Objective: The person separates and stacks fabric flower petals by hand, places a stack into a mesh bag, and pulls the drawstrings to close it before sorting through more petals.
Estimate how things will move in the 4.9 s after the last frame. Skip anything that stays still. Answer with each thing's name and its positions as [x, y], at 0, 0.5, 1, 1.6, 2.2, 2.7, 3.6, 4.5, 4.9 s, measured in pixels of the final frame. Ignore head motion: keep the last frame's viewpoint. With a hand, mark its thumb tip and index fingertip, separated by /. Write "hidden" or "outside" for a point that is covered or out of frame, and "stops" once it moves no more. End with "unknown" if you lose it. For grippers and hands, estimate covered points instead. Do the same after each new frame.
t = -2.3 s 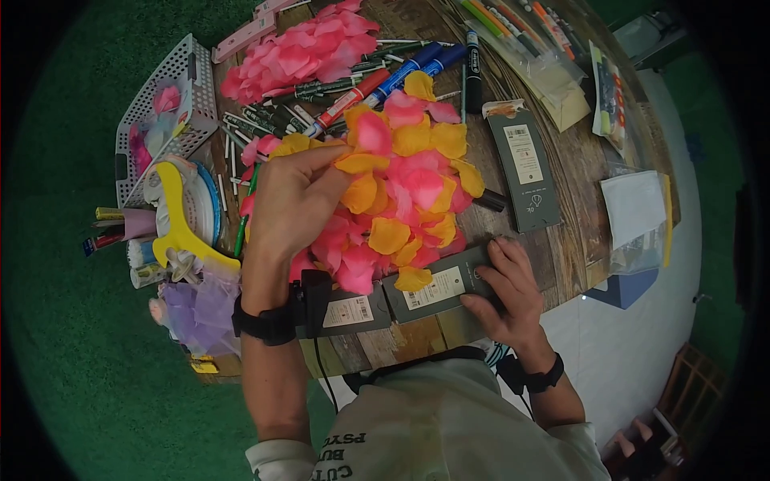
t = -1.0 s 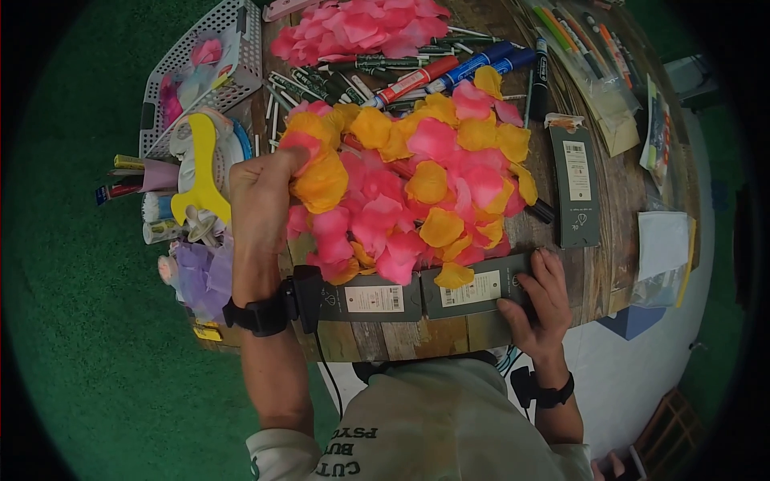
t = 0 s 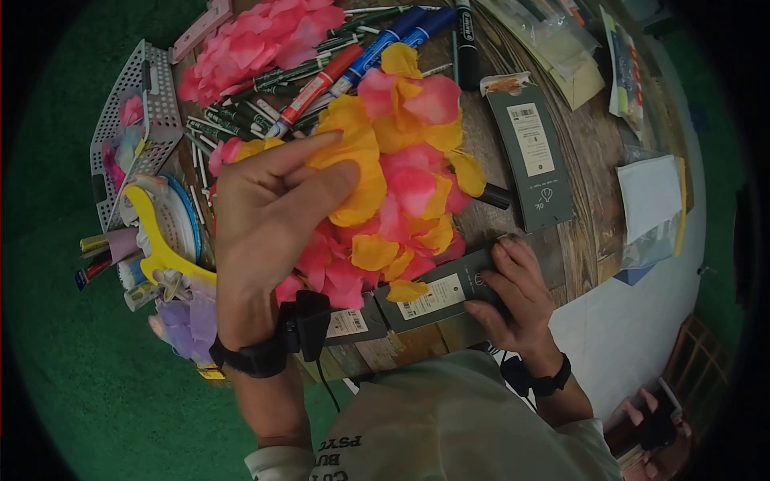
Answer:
bunch of yellow fabric petals: [351, 168] [298, 173] [255, 223] [291, 166] [233, 189] [283, 187] stops
pink fabric petal: hidden [454, 109] [454, 109] [454, 109] [454, 109] [454, 109] [454, 109] [414, 138] [393, 153]
left hand: [347, 158]/[346, 146] [305, 162]/[299, 144] [238, 211]/[240, 207] [286, 168]/[256, 127] [208, 182]/[205, 175] [199, 210]/[199, 186] [264, 339]/[241, 321] [287, 357]/[279, 347] [301, 348]/[279, 339]
right hand: [472, 304]/[489, 273] [473, 307]/[490, 276] [472, 306]/[489, 276] [474, 299]/[491, 273] [473, 299]/[490, 270] [475, 296]/[491, 269] [444, 277]/[432, 223] [414, 151]/[375, 125] [429, 148]/[393, 122]

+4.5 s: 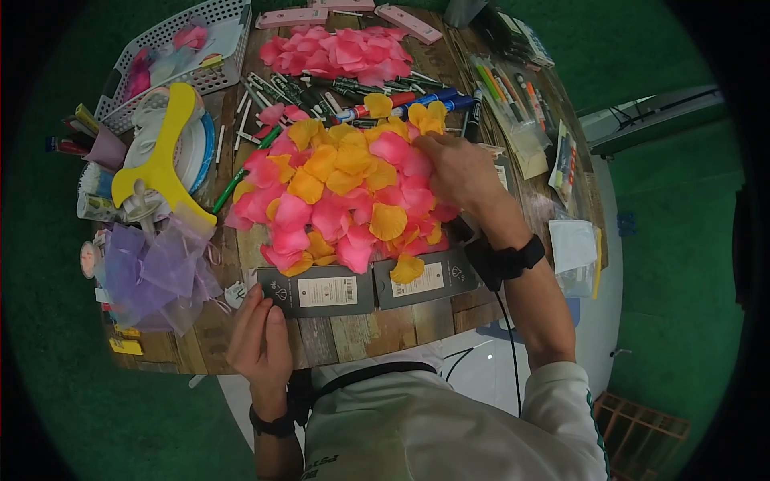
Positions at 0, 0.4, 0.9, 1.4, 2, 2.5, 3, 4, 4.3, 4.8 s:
pink fabric petal: [442, 157] [431, 159] [377, 171] [373, 165] [373, 165] hidden hidden hidden hidden hidden
yellow fabric petal: hidden hidden [381, 132] [396, 136] [417, 141] [407, 153] [397, 165] hidden hidden hidden
yellow fabric petal: hidden hidden hidden hidden [385, 119] [380, 129] [375, 139] hidden hidden hidden
small stack of yellow fabric petals: hidden hidden hidden [332, 160] [332, 160] [332, 160] [332, 160] [332, 160] [322, 160] [374, 170]
left hand: [272, 311]/[264, 300] [282, 311]/[264, 294] [289, 326]/[269, 306] [290, 328]/[270, 309] [286, 326]/[268, 308] [286, 325]/[268, 308] [286, 324]/[268, 307] [287, 323]/[270, 308] [286, 323]/[269, 308] [279, 320]/[261, 305]
right hand: [439, 165]/[420, 141] [457, 160]/[441, 140] [407, 173]/[387, 151] [389, 141]/[378, 116] [415, 128]/[418, 119] [363, 142]/[363, 120] [389, 132]/[393, 122] [362, 169]/[346, 121] [349, 161]/[332, 147] [383, 149]/[381, 141]

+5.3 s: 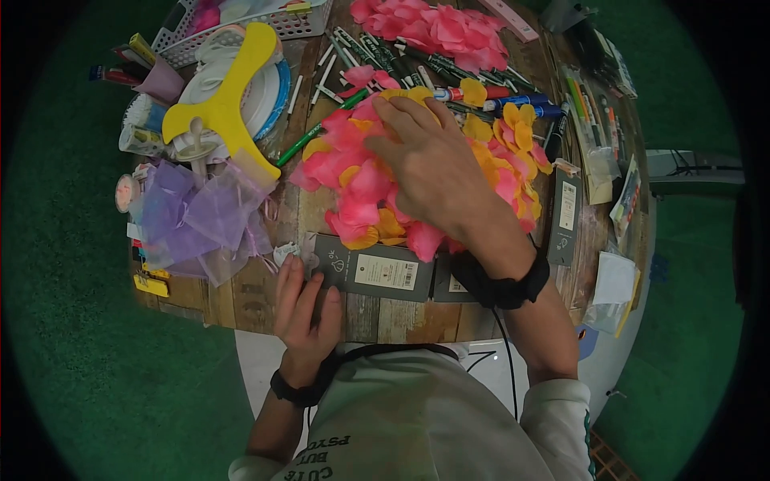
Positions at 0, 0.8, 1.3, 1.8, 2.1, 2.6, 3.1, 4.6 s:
small stack of yellow fabric petals: [453, 159] [436, 154] [436, 154] [436, 154] [436, 154] [436, 154] [436, 154] [432, 192]
small stack of pink fabric petals: [414, 190] [414, 190] [397, 192] [431, 180] [410, 198] [413, 203] [428, 193] hidden
left hand: [328, 292]/[315, 275] [324, 291]/[313, 275] [324, 291]/[311, 276] [314, 291]/[297, 268] [390, 197]/[397, 176] [412, 188]/[414, 183] [422, 186]/[415, 164] [426, 168]/[427, 160]
right hand: [406, 170]/[383, 148] [428, 243]/[421, 200] [419, 222]/[400, 195] [442, 195]/[438, 169] [427, 201]/[427, 188] [432, 206]/[430, 170] [451, 175]/[446, 166] [458, 174]/[454, 193]

